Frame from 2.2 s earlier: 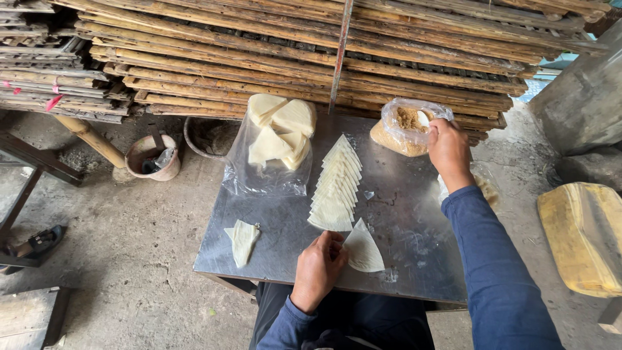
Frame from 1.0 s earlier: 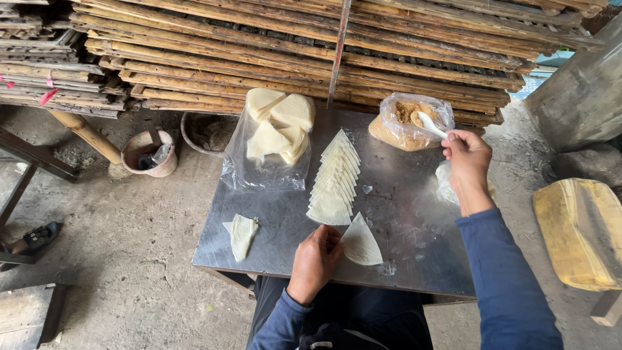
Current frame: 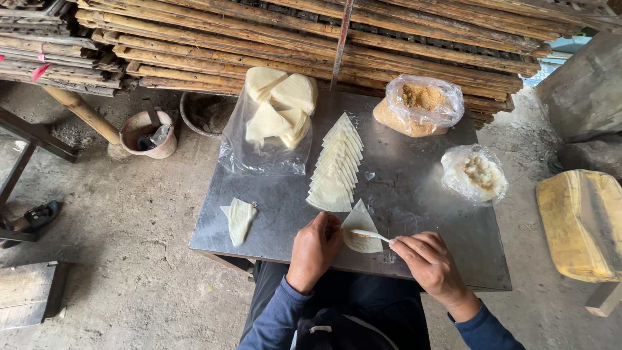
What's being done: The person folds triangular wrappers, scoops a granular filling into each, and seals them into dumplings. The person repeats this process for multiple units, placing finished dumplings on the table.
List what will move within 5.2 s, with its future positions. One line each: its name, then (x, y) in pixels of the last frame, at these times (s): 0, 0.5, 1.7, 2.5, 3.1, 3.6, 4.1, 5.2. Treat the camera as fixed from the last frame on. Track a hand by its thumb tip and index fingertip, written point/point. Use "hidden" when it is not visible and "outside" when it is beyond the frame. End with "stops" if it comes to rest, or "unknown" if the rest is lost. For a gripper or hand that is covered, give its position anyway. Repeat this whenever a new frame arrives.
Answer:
white plastic spoon: (373, 235) (371, 234) (433, 109) stops
left hand: (342, 230)/(335, 222) (342, 230)/(335, 222) (347, 231)/(344, 224) (354, 240)/(351, 235) (356, 242)/(355, 235) (358, 255)/(358, 238) (356, 252)/(357, 240) (357, 242)/(357, 234)
right hand: (397, 252)/(391, 241) (397, 254)/(392, 243) (389, 254)/(387, 242) (374, 245)/(368, 233) (365, 251)/(362, 238) (367, 252)/(365, 239) stops

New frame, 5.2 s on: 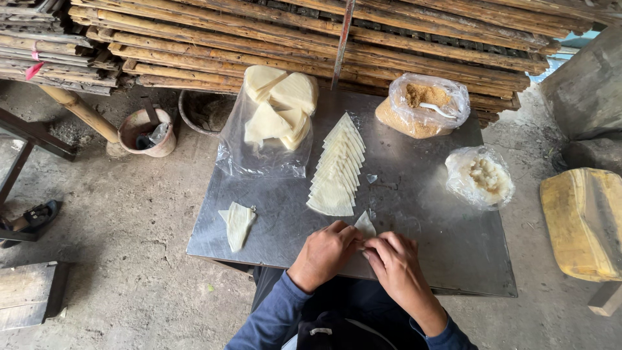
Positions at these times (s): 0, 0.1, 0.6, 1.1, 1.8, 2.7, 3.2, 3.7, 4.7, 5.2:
left hand: (357, 245)/(357, 236) (357, 253)/(357, 239) (358, 237)/(356, 233) (357, 232)/(354, 227) (357, 231)/(353, 224) (355, 228)/(351, 224) (346, 233)/(354, 210) (346, 226)/(352, 209) (310, 204)/(304, 199) (319, 193)/(312, 194)
right hand: (365, 254)/(366, 244) (365, 251)/(366, 242) (365, 246)/(366, 240) (366, 242)/(367, 234) (366, 236)/(364, 227) (367, 234)/(367, 224) (355, 239)/(363, 210) (366, 231)/(366, 211) (354, 263)/(355, 256) (344, 313)/(333, 291)

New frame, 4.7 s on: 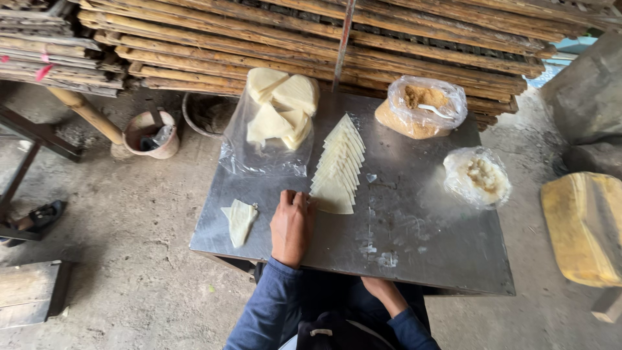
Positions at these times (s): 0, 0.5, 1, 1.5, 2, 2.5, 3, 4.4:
white plastic spoon: (435, 111) (435, 111) (435, 111) (435, 111) (435, 111) (435, 111) (430, 108) (378, 223)
thin triangular wrapper: (331, 199) (332, 198) (342, 191) (382, 187) (360, 216) (365, 226) stops
left hand: (311, 203)/(304, 198) (320, 192)/(313, 193) (339, 182)/(331, 171) (343, 200)/(345, 195) (351, 217)/(345, 205) (351, 227)/(346, 217) (346, 225)/(341, 219) (345, 225)/(339, 217)
right hand: (355, 263)/(355, 256) (344, 310)/(333, 289) (347, 186)/(349, 181) (382, 189)/(383, 183) (373, 218)/(371, 206) (437, 133)/(450, 112) (445, 110)/(445, 108) (406, 228)/(400, 223)

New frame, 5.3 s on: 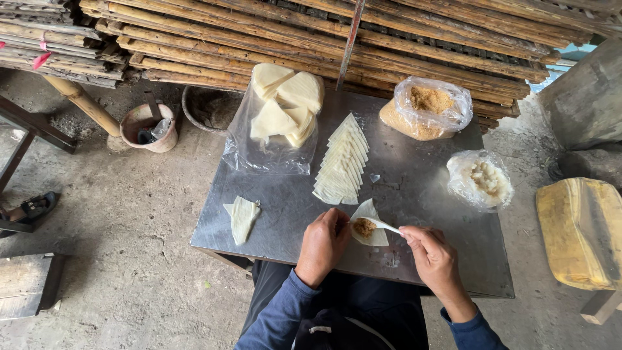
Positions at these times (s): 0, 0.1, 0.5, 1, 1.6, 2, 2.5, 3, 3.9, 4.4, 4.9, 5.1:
white plastic spoon: (381, 225) (381, 224) (398, 209) (450, 114) (441, 110) stops
left hand: (349, 225)/(345, 220) (349, 225)/(345, 220) (353, 228)/(350, 220) (356, 231)/(355, 224) (354, 229)/(352, 219) (355, 235)/(356, 222) (359, 234)/(359, 218) (364, 237)/(360, 227) (353, 240)/(361, 228) (359, 237)/(363, 226) (362, 221)/(364, 216) (362, 220)/(358, 213)
right hand: (409, 235)/(405, 227) (409, 235)/(406, 227) (427, 217)/(422, 211) (471, 118)/(468, 116) (439, 175)/(443, 159) (381, 246)/(382, 240) (383, 240)/(377, 232) (375, 242)/(378, 227) (369, 249)/(369, 235) (374, 236)/(371, 228) (375, 223)/(373, 218) (374, 223)/(374, 217)

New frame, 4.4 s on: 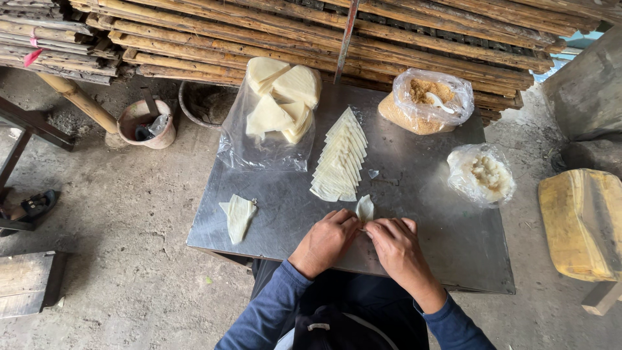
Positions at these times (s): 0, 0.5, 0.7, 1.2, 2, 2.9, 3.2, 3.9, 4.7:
left hand: (355, 234)/(359, 223) (358, 218)/(359, 213) (358, 217)/(354, 210) (359, 226)/(360, 217) (360, 216)/(354, 212) (357, 208)/(354, 203) (355, 206)/(355, 200) (351, 225)/(354, 218) (346, 210)/(346, 193)
right hand: (370, 233)/(367, 225) (371, 219)/(369, 214) (371, 220)/(370, 213) (366, 225)/(367, 219) (363, 221)/(366, 215) (367, 212)/(366, 207) (368, 212)/(369, 202) (368, 229)/(367, 218) (367, 215)/(368, 193)

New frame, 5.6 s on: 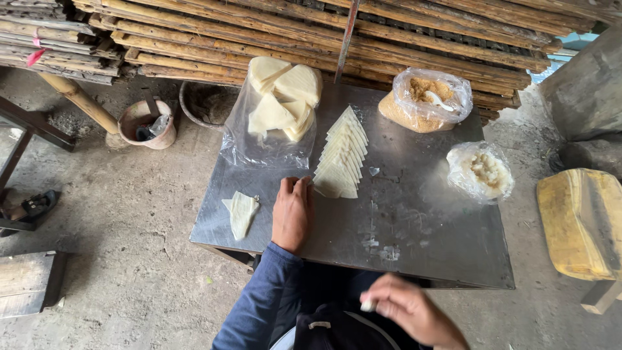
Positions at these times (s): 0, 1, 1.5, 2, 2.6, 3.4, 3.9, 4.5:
thin triangular wrapper: (335, 184) (334, 181) (335, 178) (401, 163) (361, 206) (362, 216) stops
left hand: (310, 185)/(307, 176) (316, 183)/(308, 169) (328, 171)/(320, 164) (328, 184)/(327, 176) (343, 206)/(341, 197) (346, 214)/(342, 211) (346, 219)/(341, 213) (343, 220)/(339, 212)
right hand: (374, 301)/(362, 294) (354, 291)/(345, 279) (340, 172)/(344, 169) (404, 150)/(403, 148) (348, 229)/(351, 221) (437, 109)/(442, 99) (450, 101)/(448, 101) (463, 105)/(462, 105)

